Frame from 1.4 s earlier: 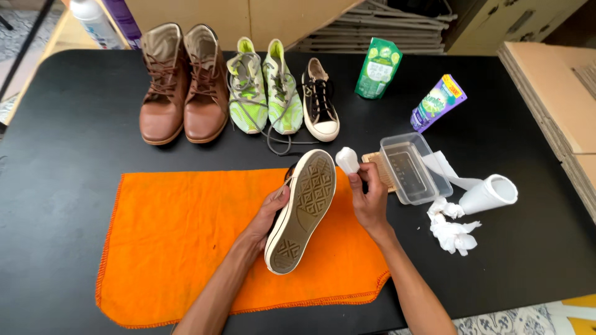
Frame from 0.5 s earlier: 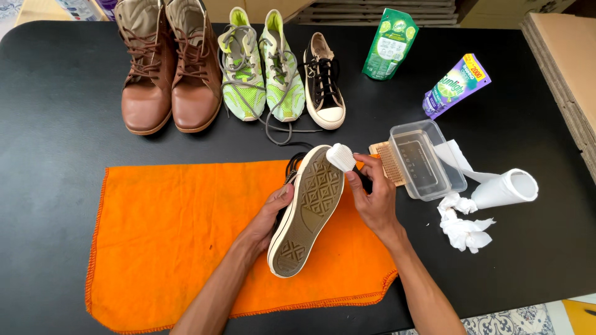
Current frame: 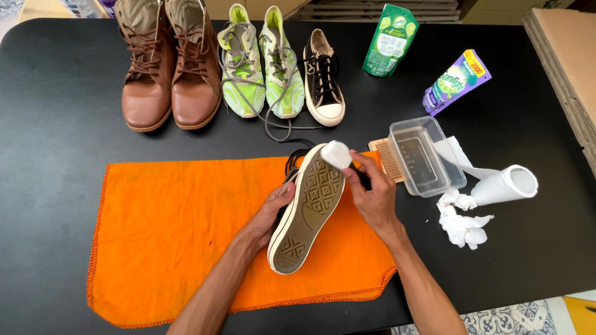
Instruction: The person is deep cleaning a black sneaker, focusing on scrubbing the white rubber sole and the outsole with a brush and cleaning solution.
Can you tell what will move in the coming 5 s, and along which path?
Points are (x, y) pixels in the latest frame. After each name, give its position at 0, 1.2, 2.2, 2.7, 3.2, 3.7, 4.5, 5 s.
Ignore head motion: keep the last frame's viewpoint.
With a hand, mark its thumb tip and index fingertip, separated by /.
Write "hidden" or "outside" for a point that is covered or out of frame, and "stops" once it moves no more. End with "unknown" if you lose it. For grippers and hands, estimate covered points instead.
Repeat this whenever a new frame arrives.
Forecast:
white-headed shoe brush with black handle: (346, 163) (347, 165) (345, 166) (336, 173) (324, 191) (340, 176) (346, 166) (341, 170)
left hand: (297, 181)/(310, 191) (304, 183)/(315, 191) (297, 182)/(310, 190) (290, 179)/(306, 187) (286, 178)/(305, 183) stops
right hand: (345, 170)/(350, 157) (347, 171)/(349, 159) (346, 173)/(349, 158) (336, 180)/(340, 166) (322, 196)/(319, 181) (336, 182)/(339, 166) (345, 171)/(348, 157) (338, 174)/(343, 160)

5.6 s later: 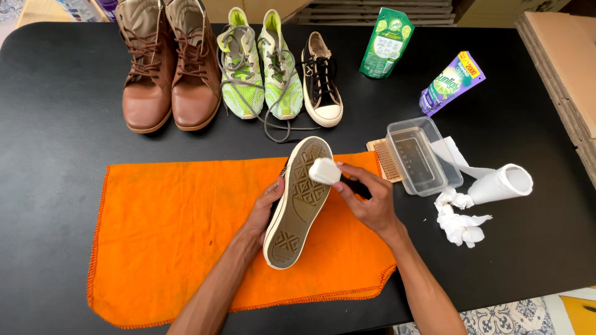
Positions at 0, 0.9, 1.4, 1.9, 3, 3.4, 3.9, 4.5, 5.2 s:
black canvas sneaker with white rubber sole: (298, 203) (299, 203) (295, 201) (294, 196) (291, 193) (291, 192) (291, 193) (292, 194) (296, 198)
white-headed shoe brush with black handle: (337, 178) (347, 165) (339, 177) (337, 175) (331, 189) (328, 185) (333, 180) (316, 214) (326, 185)
left hand: (285, 177)/(305, 182) (285, 177)/(304, 182) (281, 172)/(305, 176) (278, 171)/(302, 174) (271, 171)/(293, 172) (268, 171)/(292, 171) (270, 168)/(296, 169) (272, 169)/(296, 170) (277, 175)/(298, 175)
right hand: (333, 182)/(335, 166) (346, 171)/(349, 157) (335, 180)/(337, 165) (334, 181)/(337, 165) (326, 192)/(324, 177) (323, 192)/(324, 175) (332, 184)/(331, 170) (312, 221)/(305, 205) (324, 193)/(323, 179)

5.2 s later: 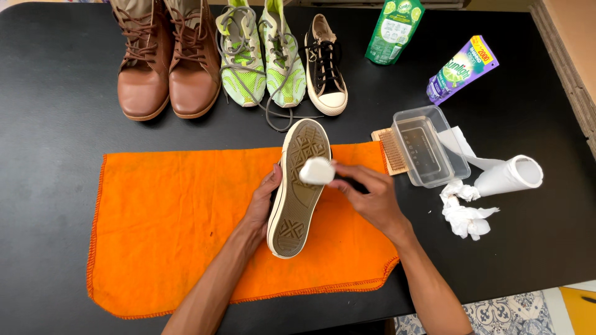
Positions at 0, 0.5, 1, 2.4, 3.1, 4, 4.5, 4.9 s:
black canvas sneaker with white rubber sole: (299, 188) (299, 190) (302, 193) (308, 203) (308, 202) (299, 189) (314, 188) (325, 176)
white-headed shoe brush with black handle: (331, 175) (341, 164) (347, 164) (340, 167) (336, 174) (349, 156) (358, 158) (378, 157)
left hand: (280, 164)/(301, 165) (282, 162)/(307, 166) (286, 168)/(307, 171) (304, 171)/(311, 188) (301, 169)/(313, 184) (289, 171)/(298, 169) (299, 172)/(313, 170) (304, 179)/(316, 183)
right hand: (328, 183)/(328, 169) (341, 171)/(343, 155) (346, 170)/(349, 154) (339, 174)/(340, 161) (331, 179)/(334, 164) (341, 173)/(349, 156) (337, 173)/(335, 169) (357, 164)/(355, 168)

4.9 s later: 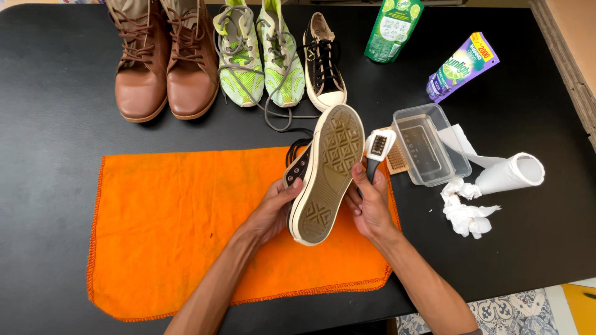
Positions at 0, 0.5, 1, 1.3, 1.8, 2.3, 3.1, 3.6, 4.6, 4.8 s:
black canvas sneaker with white rubber sole: (323, 174) (320, 163) (305, 153) (301, 153) (297, 151) (301, 155) (302, 155) (308, 158) (303, 155) (301, 153)
white-headed shoe brush with black handle: (376, 154) (373, 149) (349, 163) (331, 186) (331, 178) (318, 192) (315, 193) (314, 202) (318, 194) (307, 219)
left hand: (302, 177)/(314, 181) (294, 172)/(305, 177) (278, 165)/(289, 168) (276, 163)/(287, 165) (271, 163)/(284, 163) (276, 166)/(288, 167) (277, 168)/(289, 168) (284, 168)/(294, 168) (278, 166)/(289, 167) (276, 165)/(288, 166)
right hand: (354, 162)/(353, 166) (353, 159)/(348, 158) (350, 169)/(354, 174) (327, 190)/(335, 191) (326, 183)/(336, 187) (311, 198)/(323, 198) (309, 200)/(321, 201) (305, 208)/(320, 207) (313, 200)/(325, 203) (299, 225)/(314, 224)

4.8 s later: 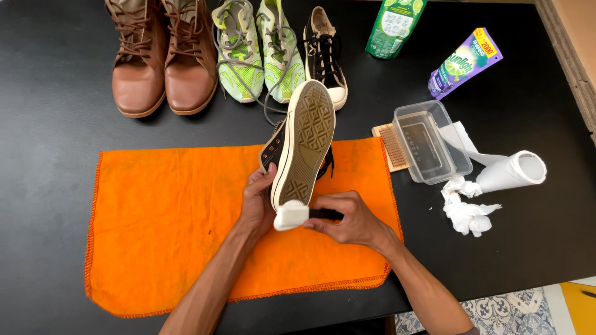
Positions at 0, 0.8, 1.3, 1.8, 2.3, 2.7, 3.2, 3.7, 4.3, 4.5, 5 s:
black canvas sneaker with white rubber sole: (301, 149) (289, 142) (289, 142) (291, 143) (294, 146) (298, 150) (302, 155) (304, 155) (301, 154) (304, 155) (305, 157)
white-headed shoe brush with black handle: (306, 215) (319, 196) (315, 202) (317, 193) (336, 166) (347, 158) (351, 165) (331, 181) (334, 169) (321, 190) (322, 182)
left hand: (276, 161)/(287, 162) (263, 158)/(274, 158) (261, 159)/(273, 159) (263, 159)/(274, 159) (269, 163)/(278, 163) (276, 166)/(283, 166) (281, 169)/(286, 169) stops
right hand: (298, 222)/(313, 220) (314, 203)/(327, 203) (308, 212)/(318, 208) (311, 200)/(323, 200) (333, 173)/(342, 179) (344, 163)/(352, 173) (348, 171)/(357, 175) (325, 185)/(337, 184) (330, 177)/(341, 176) (315, 198)/(327, 192) (320, 190)/(330, 185)

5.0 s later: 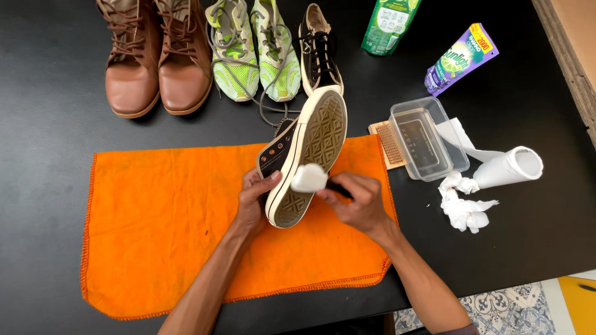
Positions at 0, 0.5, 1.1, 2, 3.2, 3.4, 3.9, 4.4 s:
white-headed shoe brush with black handle: (321, 182) (338, 167) (333, 175) (348, 160) (340, 171) (333, 171) (336, 168) (344, 166)
left hand: (282, 172)/(286, 170) (285, 174)/(289, 172) (293, 181)/(290, 181) (281, 179)/(280, 178) (274, 175)/(277, 169) (272, 174)/(275, 170) stops
right hand: (319, 191)/(330, 186) (334, 176)/(344, 177) (328, 179)/(340, 182) (346, 164)/(355, 172) (338, 177)/(346, 179) (328, 178)/(339, 178) (332, 175)/(343, 176) (341, 171)/(350, 174)

